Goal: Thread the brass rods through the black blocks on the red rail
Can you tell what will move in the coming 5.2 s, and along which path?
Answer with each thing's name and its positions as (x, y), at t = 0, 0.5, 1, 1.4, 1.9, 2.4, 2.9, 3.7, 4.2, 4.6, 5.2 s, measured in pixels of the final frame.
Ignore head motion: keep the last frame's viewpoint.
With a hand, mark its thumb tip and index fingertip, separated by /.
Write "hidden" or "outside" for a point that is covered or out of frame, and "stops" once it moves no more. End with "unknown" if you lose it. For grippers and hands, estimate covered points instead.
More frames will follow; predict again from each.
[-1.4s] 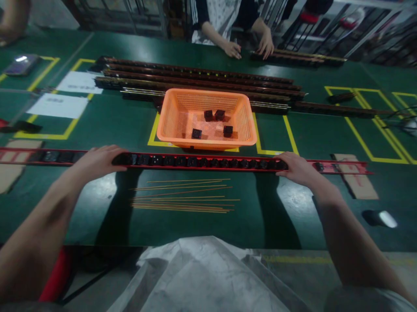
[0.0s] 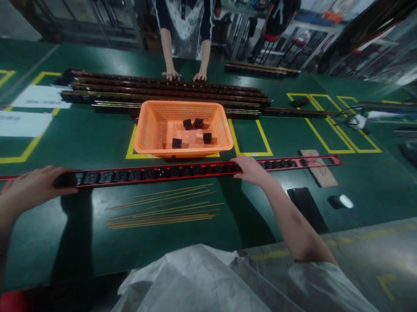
red rail with black blocks: (160, 172) (174, 173) (190, 173) (192, 173) (192, 172) (191, 172) (199, 172) (205, 171) stops
left hand: (75, 183)/(72, 173) (89, 183)/(87, 174) (107, 183)/(104, 174) (112, 184)/(109, 175) (114, 185)/(112, 167) (113, 184)/(113, 169) (124, 185)/(125, 169) (135, 184)/(136, 170) (125, 201)/(128, 195) (136, 201)/(135, 201) (95, 181)/(93, 172)
right hand: (234, 175)/(229, 161) (246, 175)/(240, 163) (258, 174)/(252, 162) (261, 174)/(254, 162) (244, 174)/(240, 161) (229, 175)/(228, 162) (238, 174)/(235, 163) (224, 175)/(221, 170) (198, 190)/(194, 187) (204, 191)/(197, 192) (203, 189)/(198, 191)

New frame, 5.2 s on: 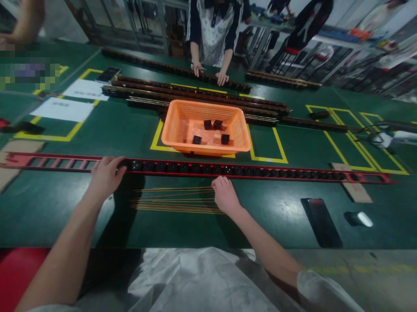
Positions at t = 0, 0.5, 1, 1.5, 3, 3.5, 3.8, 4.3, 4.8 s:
thin brass rod: (182, 188) (182, 189) (165, 161) (163, 164) stops
left hand: (123, 166)/(122, 158) (121, 165)/(121, 159) (118, 168)/(118, 161) (118, 163)/(119, 160) (116, 162)/(121, 162) (117, 162)/(121, 162) (117, 162)/(121, 162) (115, 163)/(121, 161) (112, 164)/(117, 160)
right hand: (217, 187)/(212, 188) (219, 184)/(214, 188) (208, 157)/(204, 159) (200, 160)/(196, 163) (207, 165)/(204, 166) stops

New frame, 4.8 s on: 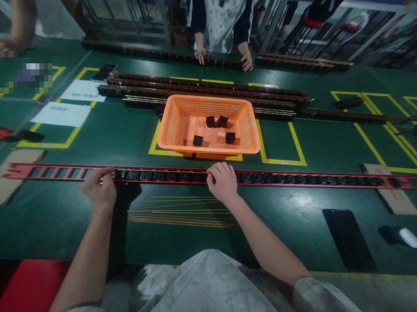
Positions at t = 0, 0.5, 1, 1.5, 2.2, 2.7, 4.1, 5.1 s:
thin brass rod: (192, 197) (192, 197) (192, 197) (193, 202) (189, 208) (188, 210) (185, 190) (165, 171)
right hand: (211, 174)/(208, 175) (210, 173)/(208, 174) (199, 199)/(199, 199) (200, 201)/(196, 199) (195, 209)/(192, 209) (188, 216)/(191, 211) (184, 191)/(180, 189) (162, 173)/(156, 172)

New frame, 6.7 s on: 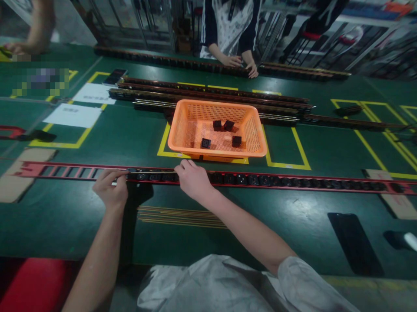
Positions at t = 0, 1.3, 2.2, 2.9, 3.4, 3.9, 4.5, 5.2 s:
thin brass rod: (172, 172) (172, 172) (172, 172) (172, 172) (172, 172) (172, 172) (166, 170) (156, 168)
thin brass rod: (171, 172) (176, 143) (283, 131) (245, 125) (245, 136) (253, 130) (232, 135) (240, 136)
left hand: (123, 173)/(129, 172) (123, 171)/(128, 168) (126, 171)/(130, 169) (125, 171)/(130, 168) (124, 171)/(129, 169) (124, 171)/(130, 169) (110, 171)/(113, 170) (104, 162)/(102, 163)
right hand: (183, 173)/(177, 172) (214, 165)/(212, 167) (225, 162)/(225, 171) (219, 162)/(222, 173) (210, 165)/(210, 174) (220, 164)/(222, 175) (203, 165)/(201, 173) (205, 165)/(204, 173)

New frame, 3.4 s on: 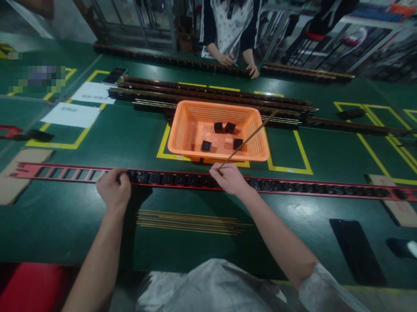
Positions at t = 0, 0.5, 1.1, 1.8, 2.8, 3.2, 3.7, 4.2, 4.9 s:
thin brass rod: (175, 175) (175, 175) (166, 174) (156, 171) (157, 167) (165, 172) (169, 178) (167, 178) (172, 175)
thin brass rod: (248, 140) (256, 134) (233, 138) (243, 139) (196, 204) (198, 210) stops
left hand: (123, 173)/(128, 171) (123, 174)/(128, 171) (109, 173)/(112, 172) (102, 164)/(100, 165) (94, 171)/(88, 171) (101, 169)/(97, 171) (110, 170)/(104, 172) (112, 169)/(110, 169) (121, 174)/(119, 164)
right hand: (211, 169)/(210, 177) (221, 167)/(223, 179) (203, 169)/(202, 176) (205, 168)/(204, 177) (212, 206)/(215, 207) (212, 186)/(210, 179) (206, 176)/(203, 176) (202, 179)/(203, 180) (202, 178)/(203, 179)

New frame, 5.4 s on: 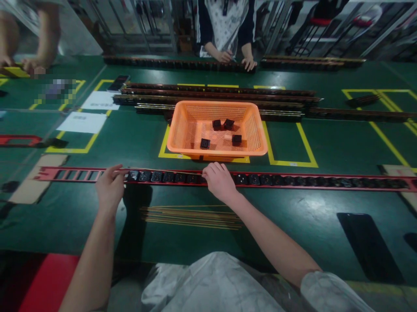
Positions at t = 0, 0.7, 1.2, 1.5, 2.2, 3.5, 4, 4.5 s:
left hand: (123, 177)/(123, 166) (125, 176)/(127, 169) (122, 177)/(123, 167) (121, 178)/(121, 168) (122, 178)/(124, 171) (123, 178)/(129, 173) stops

